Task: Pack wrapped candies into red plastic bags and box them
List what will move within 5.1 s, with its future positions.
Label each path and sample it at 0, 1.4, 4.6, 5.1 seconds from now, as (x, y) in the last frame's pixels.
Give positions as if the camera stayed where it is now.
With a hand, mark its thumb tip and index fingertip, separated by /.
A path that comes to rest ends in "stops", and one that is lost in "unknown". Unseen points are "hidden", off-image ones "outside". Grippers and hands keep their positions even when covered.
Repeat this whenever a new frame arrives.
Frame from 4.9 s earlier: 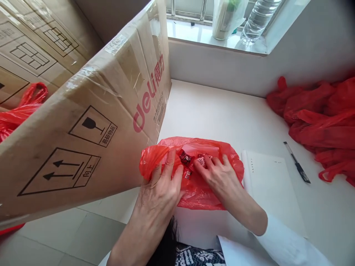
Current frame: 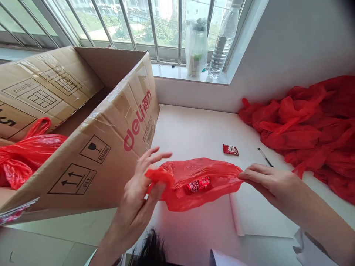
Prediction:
red plastic bag of candies: (195, 183) (181, 189) hidden hidden
left hand: (162, 184)/(174, 174) (186, 202)/(198, 209) unknown
right hand: (248, 177)/(236, 180) (202, 212)/(193, 198) (265, 116)/(266, 111) (277, 127)/(293, 111)

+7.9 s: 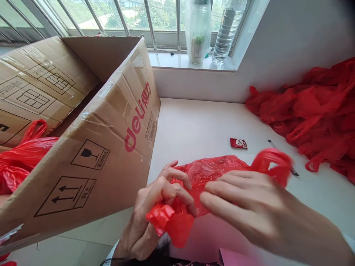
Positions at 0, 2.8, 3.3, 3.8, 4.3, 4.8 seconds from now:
red plastic bag of candies: (210, 179) (203, 184) (207, 174) stops
pink-red snack packet with green mark: hidden hidden (216, 185) (221, 172) (226, 199) (223, 177)
left hand: (177, 206)/(167, 218) (173, 255)/(195, 236) (211, 195)/(207, 184) (196, 192)/(201, 199) (214, 206)/(208, 201) (186, 226)/(197, 214)

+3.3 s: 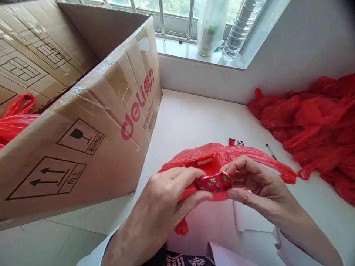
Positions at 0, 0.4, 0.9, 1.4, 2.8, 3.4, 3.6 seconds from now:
red plastic bag of candies: (208, 166) (208, 166) (208, 166) (208, 166) (201, 171) (204, 182) (201, 181)
pink-red snack packet with green mark: (214, 183) (219, 170) (223, 198) (222, 176) hidden hidden hidden
left hand: (208, 192)/(204, 181) (192, 188)/(197, 195) (210, 204)/(204, 198) (179, 222)/(192, 211) (221, 193)/(225, 198) (208, 200)/(205, 202) (187, 191)/(192, 211)
right hand: (228, 189)/(228, 179) (236, 168)/(241, 169) (243, 202)/(237, 200) (249, 191)/(239, 184) unknown

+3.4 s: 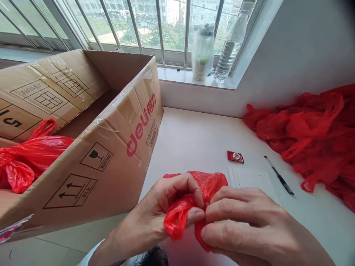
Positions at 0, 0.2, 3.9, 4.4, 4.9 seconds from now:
red plastic bag of candies: (200, 194) (197, 193) hidden (99, 97) (99, 97)
red plastic bag of candies: hidden hidden hidden (207, 178) (202, 189)
left hand: (203, 210)/(200, 212) (185, 203)/(189, 222) unknown
right hand: (220, 244)/(211, 246) (206, 184)/(184, 175) unknown

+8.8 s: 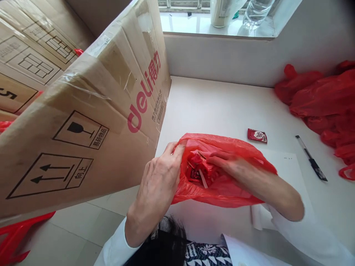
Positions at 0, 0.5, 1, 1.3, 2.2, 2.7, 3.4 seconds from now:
red plastic bag of candies: (219, 171) (225, 176) (226, 176) (228, 176) (225, 181) (221, 182) (219, 180)
red snack packet with gold print: hidden hidden hidden (237, 167) (232, 175) (231, 183) hidden
left hand: (177, 161)/(188, 152) (182, 168)/(195, 165) (183, 169)/(197, 163) (201, 168)/(204, 162) (205, 171)/(203, 184) (204, 171)/(198, 185) (192, 170)/(197, 169)
right hand: (226, 168)/(205, 163) (236, 160)/(237, 170) unknown

